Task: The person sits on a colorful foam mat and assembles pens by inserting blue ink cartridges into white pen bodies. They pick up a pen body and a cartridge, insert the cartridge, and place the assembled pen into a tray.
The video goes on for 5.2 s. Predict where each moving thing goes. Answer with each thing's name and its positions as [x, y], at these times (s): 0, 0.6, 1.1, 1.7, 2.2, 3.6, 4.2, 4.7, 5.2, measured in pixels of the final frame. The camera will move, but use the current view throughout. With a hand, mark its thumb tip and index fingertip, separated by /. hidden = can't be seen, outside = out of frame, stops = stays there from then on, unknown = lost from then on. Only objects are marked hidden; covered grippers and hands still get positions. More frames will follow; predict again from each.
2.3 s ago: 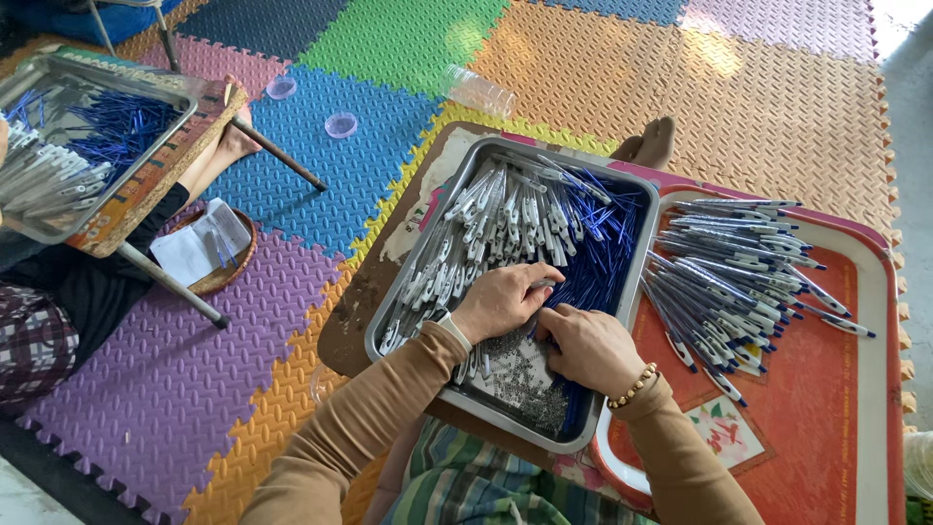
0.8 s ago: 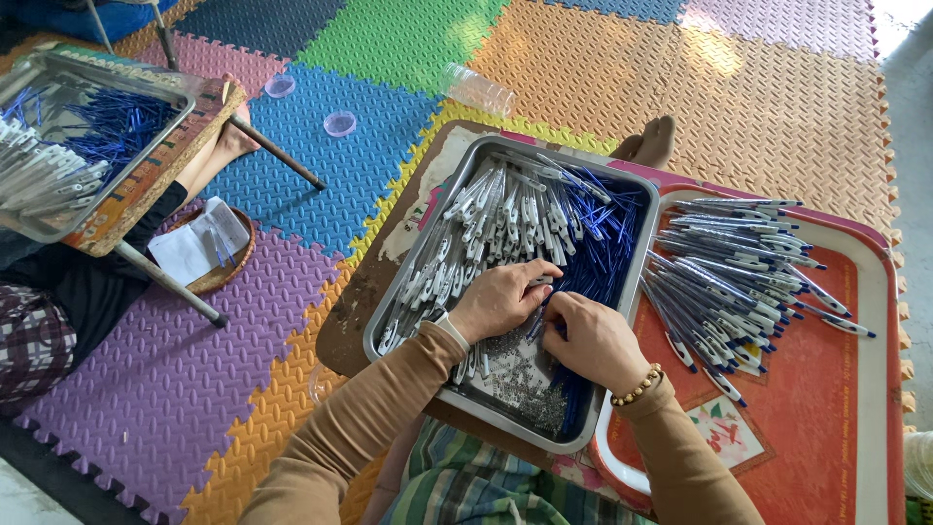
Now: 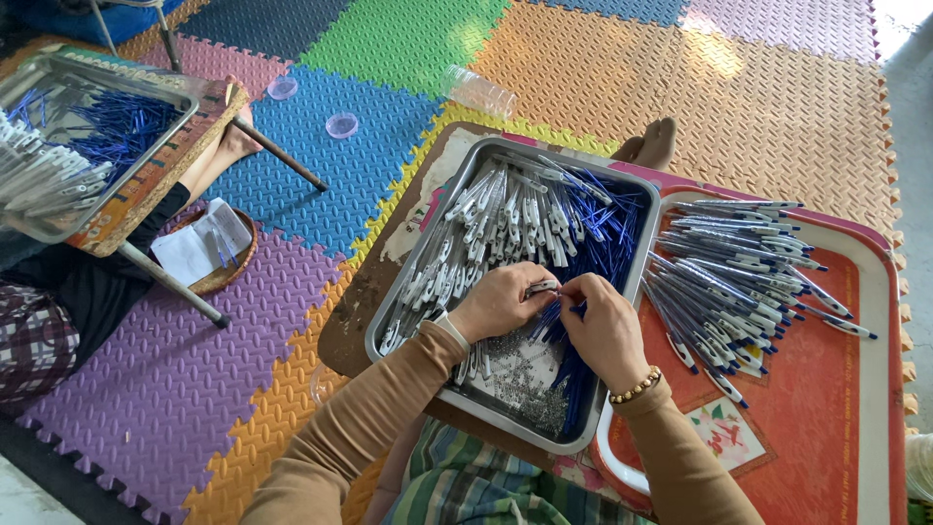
left hand: [557, 292]/[559, 285] [552, 295]/[543, 296] [553, 297]/[545, 294] [552, 292]/[547, 291] [561, 289]/[556, 292] [561, 291]/[567, 282] [562, 292]/[567, 283] [558, 286]/[562, 277] [555, 287]/[564, 270]
right hand: [564, 303]/[566, 293] [562, 301]/[562, 294] [560, 298]/[561, 295] [563, 294]/[566, 294] [570, 291]/[574, 287] [574, 298]/[576, 291] [572, 293]/[572, 286] [578, 280]/[577, 279] [579, 276]/[578, 273]

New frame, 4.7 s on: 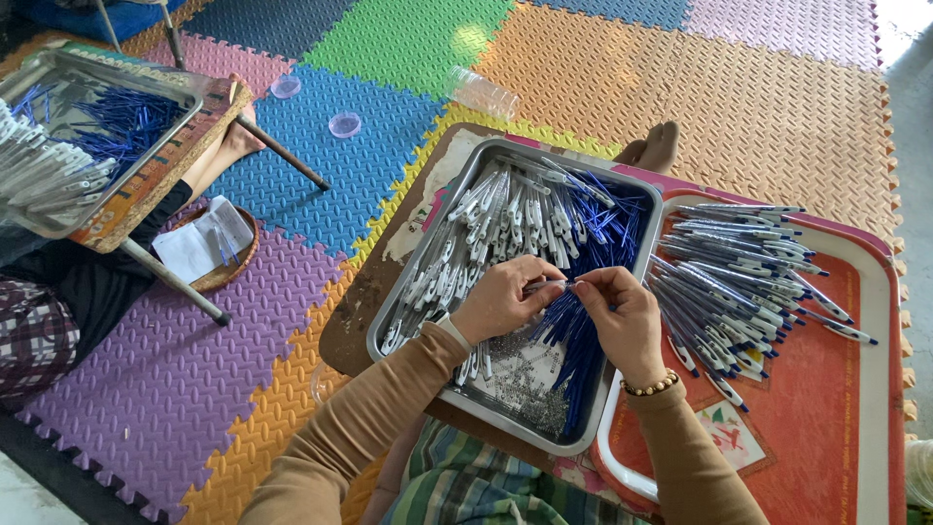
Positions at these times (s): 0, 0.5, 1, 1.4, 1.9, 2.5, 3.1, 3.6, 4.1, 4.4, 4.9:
right hand: [581, 282]/[580, 280] [583, 277]/[582, 275] [584, 274]/[586, 274] [579, 282]/[578, 278] [571, 290]/[566, 267] [594, 280]/[586, 262] [582, 291]/[577, 250] [559, 297]/[572, 261] [587, 278]/[591, 272] [594, 275]/[594, 259] [583, 283]/[588, 259]

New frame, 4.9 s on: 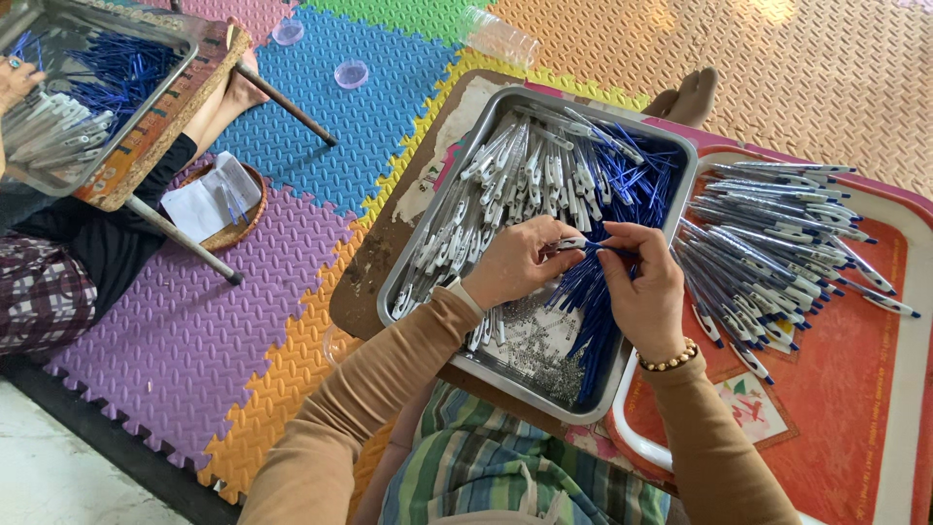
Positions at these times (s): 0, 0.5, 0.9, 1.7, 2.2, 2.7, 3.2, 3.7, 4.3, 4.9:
blue ink cartridge: hidden hidden hidden hidden hidden [601, 261] [609, 251] [619, 240] [605, 246] [595, 252]
left hand: [581, 253]/[584, 235] [573, 244]/[573, 233] [572, 262]/[569, 261] [570, 253]/[568, 251] [571, 256]/[568, 251] [573, 252]/[583, 239] [574, 253]/[572, 250] [570, 255]/[570, 246] [574, 258]/[570, 245] [568, 256]/[588, 228]
right hand: [605, 249]/[612, 223] [632, 235]/[628, 219] [660, 228]/[647, 198] [636, 241]/[652, 225] [633, 246]/[647, 247] [617, 278]/[631, 278] [655, 241]/[657, 244] [689, 235]/[689, 252] [654, 236]/[656, 253] [608, 265]/[597, 217]

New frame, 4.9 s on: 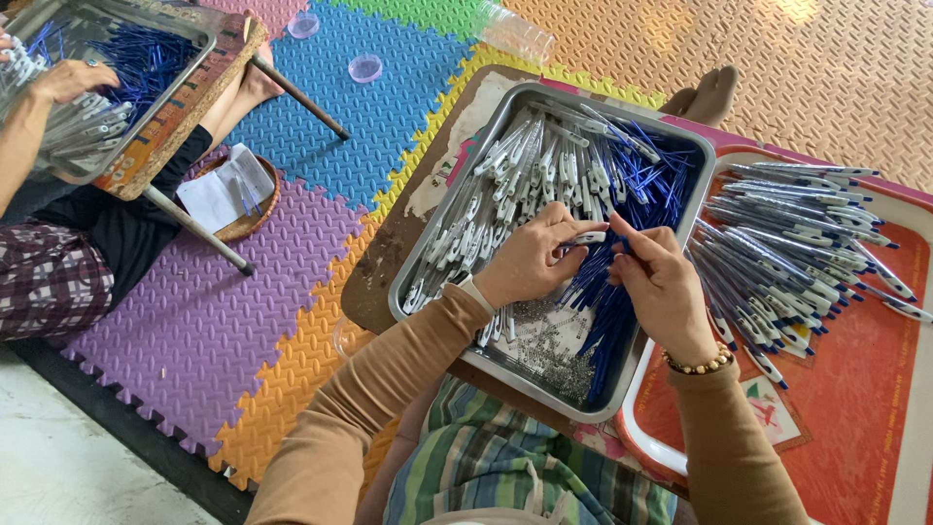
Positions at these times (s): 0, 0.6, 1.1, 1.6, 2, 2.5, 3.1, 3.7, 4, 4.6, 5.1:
white pen body: [585, 238] [583, 241] [570, 224] [578, 236] [586, 242] [600, 245] [599, 244] [595, 248] [607, 245] stops
left hand: [584, 251]/[605, 223] [591, 249]/[600, 235] [585, 233]/[586, 224] [590, 244]/[596, 226] [582, 255]/[605, 228] [592, 253]/[610, 216] [593, 253]/[610, 227] [590, 257]/[606, 233] [600, 258]/[615, 231] [596, 256]/[599, 242] [601, 259]/[601, 248]
right hand: [624, 261]/[615, 212] [602, 265]/[649, 191] [621, 245]/[627, 232] [646, 241]/[652, 244] [644, 238]/[649, 237] [650, 234]/[662, 226] [629, 241]/[633, 234] [616, 244]/[618, 237] [638, 237]/[632, 232] stops

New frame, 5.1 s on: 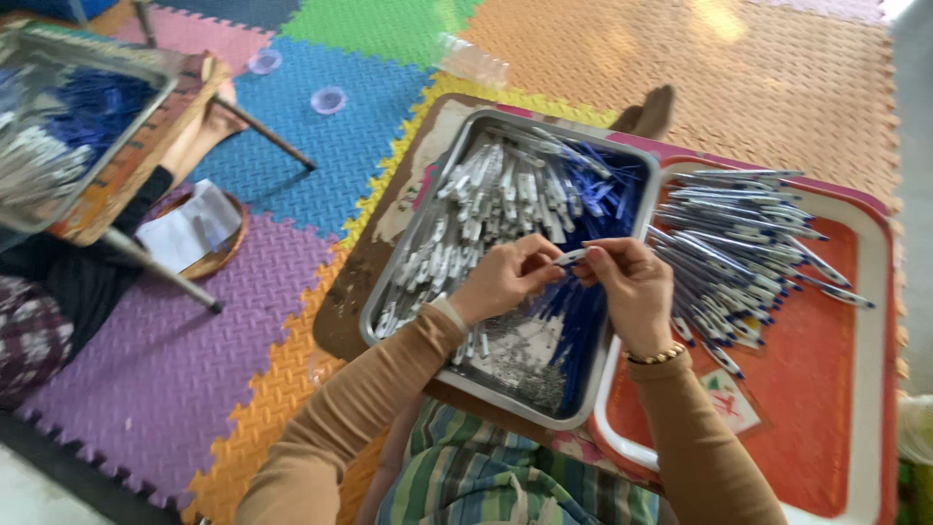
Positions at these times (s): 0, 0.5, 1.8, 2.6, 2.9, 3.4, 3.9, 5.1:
left hand: [562, 272]/[561, 261] [554, 260]/[560, 269] [530, 250]/[528, 240] [543, 256]/[536, 255] [545, 258]/[536, 255] [544, 255]/[535, 257] [559, 268]/[557, 276] [554, 255]/[555, 273]
right hand: [592, 248]/[589, 244] [595, 248]/[591, 242] [618, 245]/[621, 250] [629, 242]/[629, 243] [629, 242]/[629, 242] [627, 242]/[627, 242] [619, 242]/[618, 244] [597, 247]/[597, 249]

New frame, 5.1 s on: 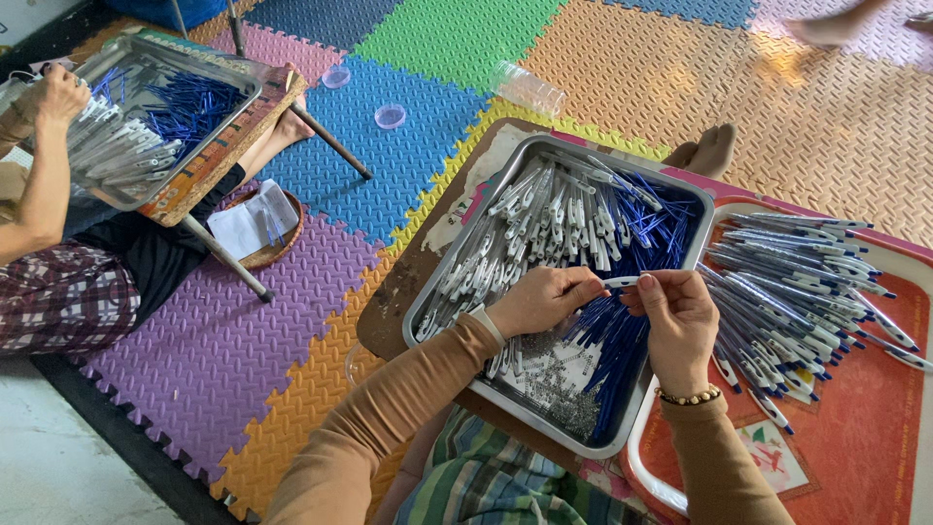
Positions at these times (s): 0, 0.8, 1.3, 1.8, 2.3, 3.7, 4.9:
white pen body: [618, 283] [617, 282] [617, 283] [617, 282] [617, 282] [619, 280] [873, 287]
left hand: [602, 278]/[600, 297] [598, 278]/[596, 301] [599, 278]/[596, 302] [600, 279]/[598, 299] [599, 279]/[600, 298] [608, 288]/[597, 305] [589, 275]/[581, 280]
right hand: [646, 275]/[646, 277] [645, 275]/[644, 277] [647, 275]/[645, 276] [645, 275]/[643, 275] [646, 274]/[644, 276] [642, 281]/[646, 273] [932, 303]/outside

